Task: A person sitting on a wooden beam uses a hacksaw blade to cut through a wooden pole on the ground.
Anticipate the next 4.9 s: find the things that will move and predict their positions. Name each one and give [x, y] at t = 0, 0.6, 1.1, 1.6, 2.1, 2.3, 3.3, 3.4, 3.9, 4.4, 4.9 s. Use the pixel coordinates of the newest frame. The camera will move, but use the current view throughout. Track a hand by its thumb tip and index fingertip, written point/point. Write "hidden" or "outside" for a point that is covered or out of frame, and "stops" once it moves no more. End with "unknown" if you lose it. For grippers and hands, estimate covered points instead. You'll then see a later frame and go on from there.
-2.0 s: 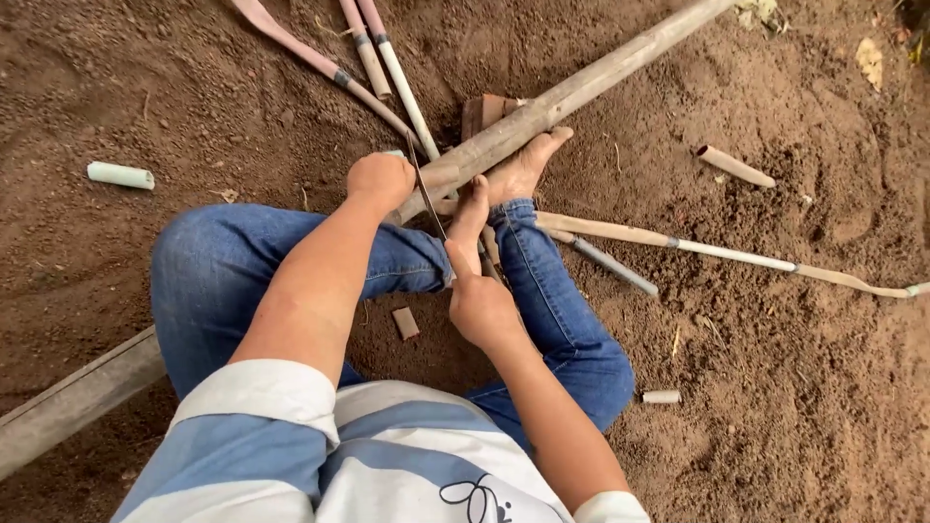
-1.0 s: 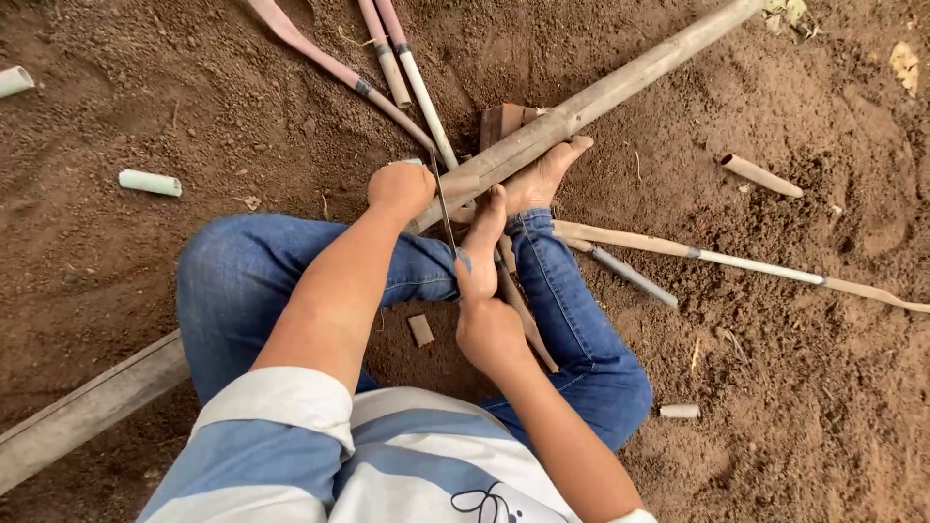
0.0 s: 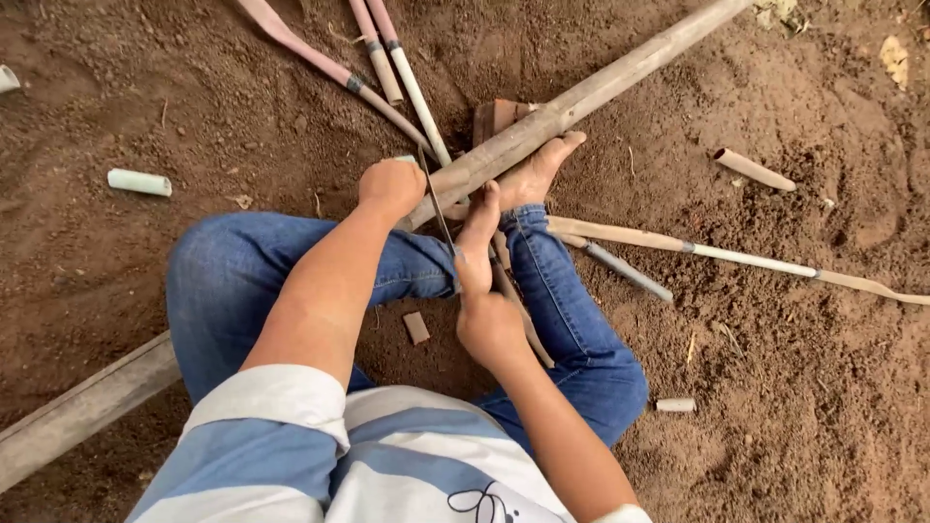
hacksaw: [440, 218] [448, 223] [454, 226] [469, 233] [458, 219] [456, 211] [490, 226] [482, 226] [469, 229] [457, 226] [453, 226]
short brownish pipe piece: [443, 179] hidden hidden hidden hidden hidden [481, 204] [476, 201] [449, 190] [439, 198] [444, 198]
left hand: [411, 162]/[409, 198] [413, 192]/[399, 207] [421, 186]/[406, 189] [442, 211]/[430, 203] [444, 202]/[421, 209] [432, 188]/[421, 196] [472, 236]/[471, 210] [472, 229]/[465, 195] [436, 203]/[424, 195] [419, 210]/[413, 193] [423, 210]/[419, 190]
right hand: [471, 301]/[458, 252] [476, 252]/[528, 188] [465, 325]/[466, 281] [470, 310]/[481, 273] [467, 296]/[472, 261] [471, 277]/[465, 265] [521, 309]/[515, 286] [513, 306]/[507, 284] [492, 310]/[495, 277] [481, 306]/[483, 270] [479, 305]/[477, 268]

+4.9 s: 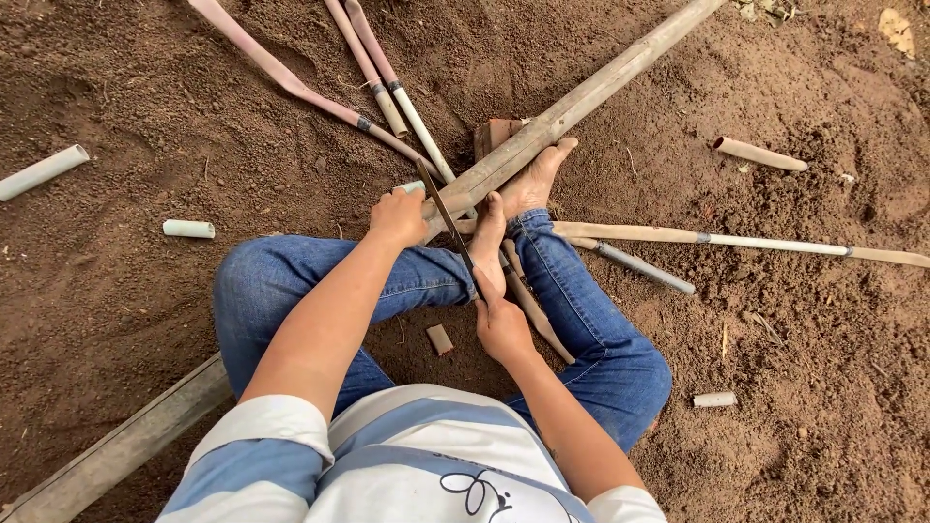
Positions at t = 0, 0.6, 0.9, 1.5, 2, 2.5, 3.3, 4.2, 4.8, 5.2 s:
left hand: [425, 220]/[420, 203] [430, 222]/[421, 211] [422, 204]/[408, 223] [416, 190]/[411, 215] [415, 192]/[404, 214] stops
right hand: [484, 300]/[479, 267] [477, 304]/[471, 266] [477, 307]/[471, 266] [471, 310]/[467, 270] [468, 302]/[462, 261] [471, 296]/[465, 254] [476, 308]/[469, 267] stops

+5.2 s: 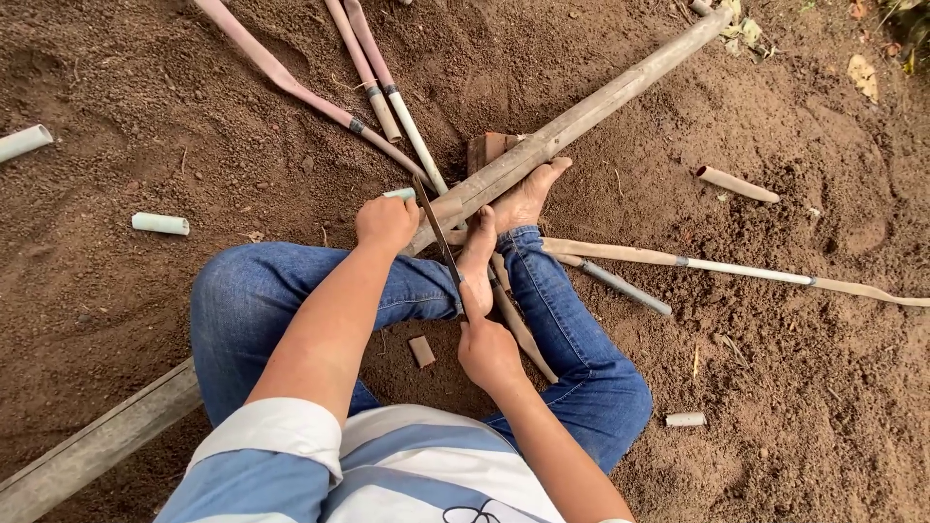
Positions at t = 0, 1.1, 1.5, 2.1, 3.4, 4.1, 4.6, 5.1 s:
right hand: [469, 324]/[466, 283] [457, 317]/[453, 274] [457, 327]/[450, 284] [464, 327]/[458, 286] [448, 326]/[444, 286] [455, 321]/[453, 284] [457, 327]/[451, 285] [447, 328]/[440, 287]

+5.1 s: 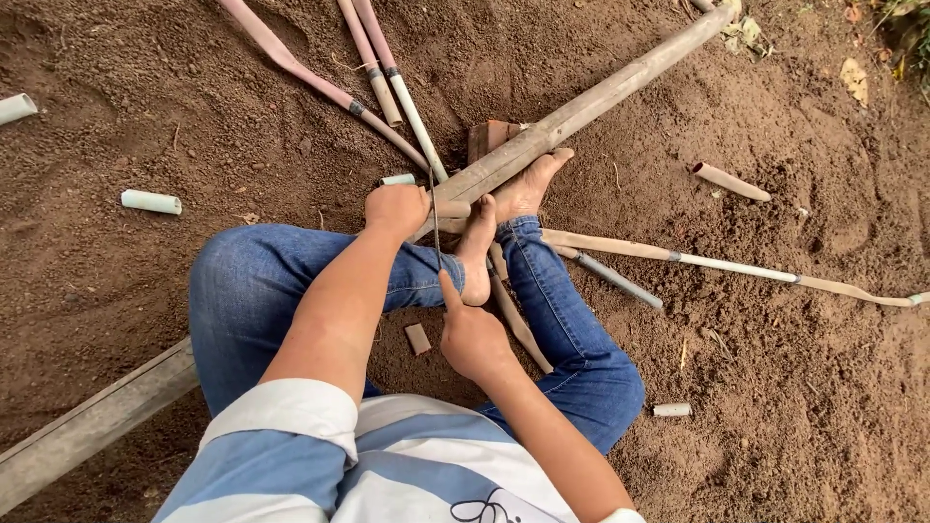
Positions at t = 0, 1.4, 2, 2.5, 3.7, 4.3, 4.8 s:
right hand: [452, 314]/[446, 273] [459, 309]/[455, 265] [464, 313]/[460, 273] [466, 314]/[467, 281] [466, 307]/[461, 268] [460, 305]/[457, 268] [461, 319]/[464, 278]

